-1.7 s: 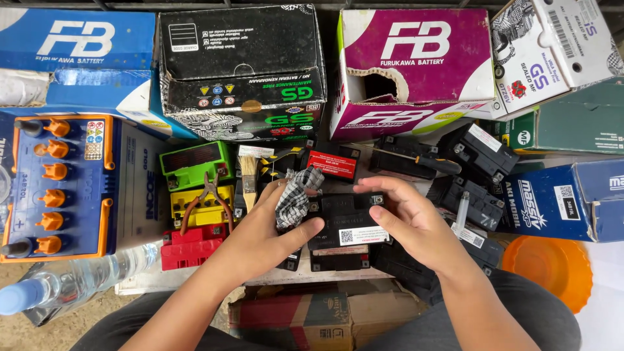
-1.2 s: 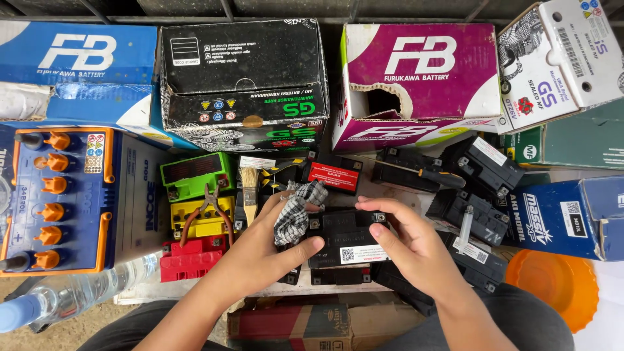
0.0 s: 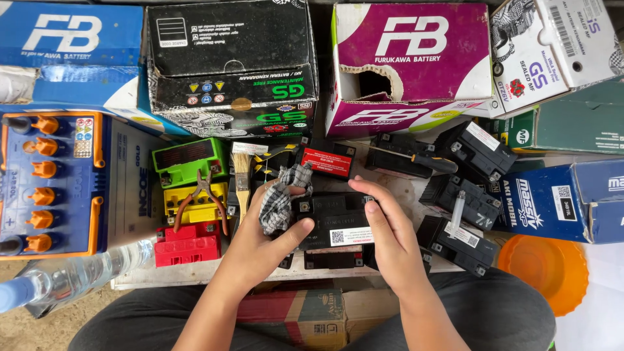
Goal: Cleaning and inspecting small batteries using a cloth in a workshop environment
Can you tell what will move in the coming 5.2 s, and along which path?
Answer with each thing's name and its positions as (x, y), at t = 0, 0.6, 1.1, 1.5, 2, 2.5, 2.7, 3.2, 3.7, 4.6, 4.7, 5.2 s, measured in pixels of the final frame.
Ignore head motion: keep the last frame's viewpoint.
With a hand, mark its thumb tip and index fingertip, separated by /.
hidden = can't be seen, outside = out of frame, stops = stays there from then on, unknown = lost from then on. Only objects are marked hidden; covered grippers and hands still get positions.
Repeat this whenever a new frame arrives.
black-and-white checkered cloth: (282, 198) (275, 201) (262, 206) (238, 280) (373, 293) (343, 220) (326, 214) (331, 215) (328, 216) (320, 219) (325, 218) (327, 223)
left hand: (307, 221)/(302, 192) (297, 222)/(294, 195) (266, 218)/(272, 195) (244, 346)/(209, 290) outside/(341, 266) (304, 220)/(307, 187) (302, 219)/(304, 186) (276, 226)/(278, 188) (310, 265)/(301, 191) (304, 225)/(296, 173) stops
right hand: (370, 204)/(351, 185) (368, 205)/(353, 185) (392, 214)/(380, 179) outside/(382, 286) (357, 337)/(402, 292) (335, 237)/(345, 201) (306, 230)/(318, 194) (330, 226)/(323, 195) (304, 240)/(324, 193) (314, 232)/(300, 204) (320, 235)/(312, 205) (310, 237)/(296, 209)

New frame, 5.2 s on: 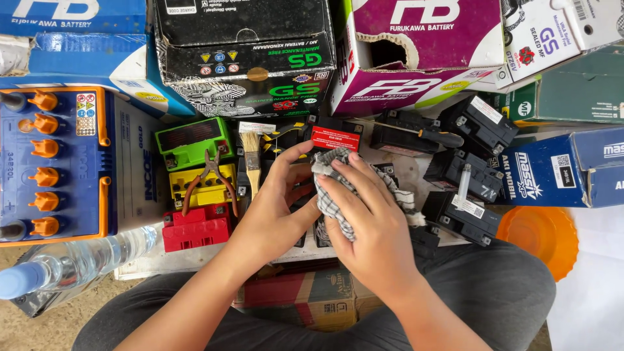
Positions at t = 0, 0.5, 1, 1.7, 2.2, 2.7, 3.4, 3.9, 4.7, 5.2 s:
black-and-white checkered cloth: (353, 191) (358, 191) (376, 178) (366, 182) (361, 185) (376, 187) (359, 180) (368, 179) (357, 181) (356, 193)
left hand: (326, 196)/(315, 145) (326, 196)/(317, 147) (327, 195)/(320, 148) (326, 196)/(321, 151) (326, 196)/(322, 154) stops
right hand: (334, 207)/(321, 178) (316, 223)/(314, 175) (365, 198)/(364, 171) (364, 201)/(370, 170) (351, 204)/(362, 165) (373, 191)/(378, 165) (344, 191)/(350, 155) (366, 187)/(371, 152) (336, 201)/(333, 163) (331, 224)/(329, 194)

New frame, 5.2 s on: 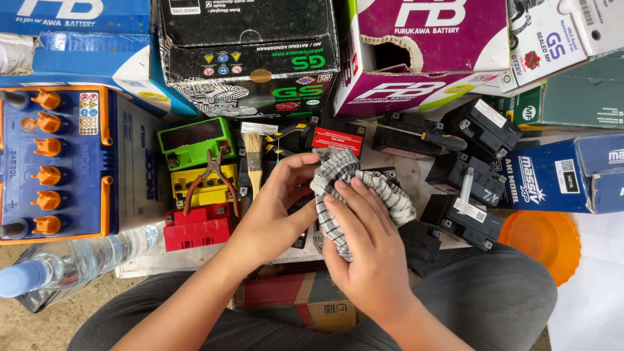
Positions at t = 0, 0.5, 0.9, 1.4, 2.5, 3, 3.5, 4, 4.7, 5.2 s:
black-and-white checkered cloth: (355, 198) (352, 206) (366, 196) (376, 192) (360, 202) (359, 202) (381, 192) (365, 194) (372, 188) (372, 189)
left hand: (322, 201)/(319, 159) (317, 201)/(317, 158) (327, 200)/(320, 157) (327, 198)/(320, 157) (324, 207)/(319, 160) (320, 203)/(320, 159) (324, 199)/(323, 167) (326, 200)/(327, 168) stops
right hand: (330, 228)/(328, 199) (326, 234)/(326, 208) (354, 221)/(363, 191) (373, 208)/(381, 179) (350, 236)/(347, 210) (335, 228)/(335, 204) (378, 217)/(386, 193) (341, 232)/(338, 203) (369, 211)/(373, 185) (370, 212)/(372, 184)

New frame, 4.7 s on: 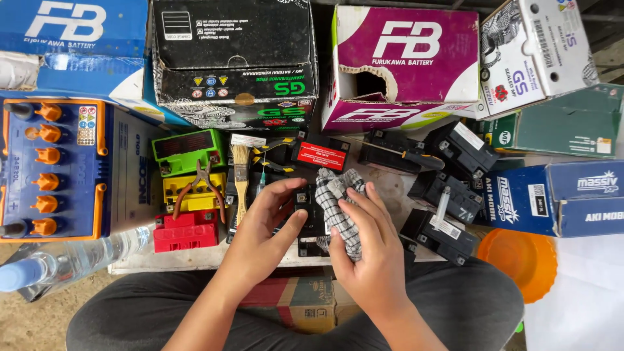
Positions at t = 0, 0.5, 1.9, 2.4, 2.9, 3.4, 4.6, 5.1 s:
left hand: (303, 213)/(302, 182) (304, 216)/(307, 183) (347, 344)/(351, 346) (286, 255)/(291, 255) (303, 217)/(299, 182) (302, 215)/(302, 183) (303, 213)/(286, 173) (302, 214)/(288, 176)
right hand: (338, 228)/(342, 205) (338, 229)/(341, 205) (338, 230)/(340, 204) (330, 234)/(338, 207) (308, 236)/(317, 205) (303, 235)/(313, 200) (309, 228)/(307, 205) (300, 225)/(300, 203)

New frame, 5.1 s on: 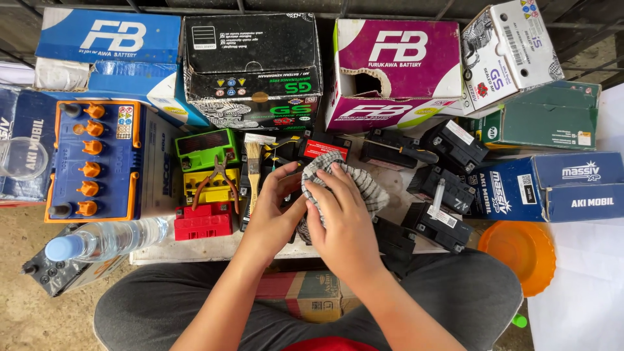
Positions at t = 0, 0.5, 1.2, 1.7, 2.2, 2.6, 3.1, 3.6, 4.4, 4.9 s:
black-and-white checkered cloth: (339, 190) (339, 192) (340, 197) (345, 189) (352, 195) stops
right hand: (309, 202)/(308, 183) (309, 216)/(305, 196) (313, 220)/(310, 200) (329, 212)/(330, 193) (350, 204)/(349, 188) stops

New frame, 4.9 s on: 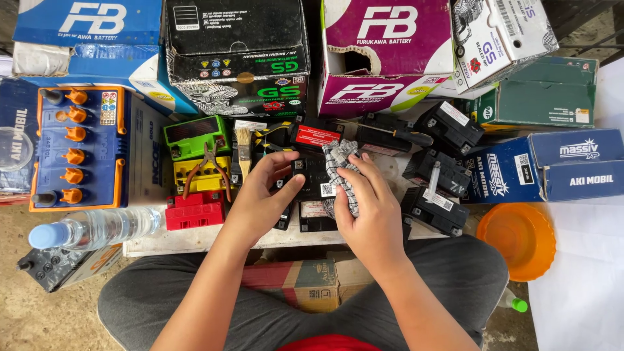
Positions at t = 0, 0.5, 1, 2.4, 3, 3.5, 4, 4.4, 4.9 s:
black-and-white checkered cloth: (342, 175) (343, 175) (343, 175) (342, 171) (341, 169) (332, 158) (344, 147) (320, 159) (321, 160)
right hand: (340, 186)/(339, 171) (339, 186)/(338, 171) (340, 186)/(339, 171) (340, 185)/(337, 169) (340, 183)/(338, 168) (329, 173)/(334, 151) (341, 167)/(347, 151) (307, 169)/(307, 153) (305, 167)/(305, 153)

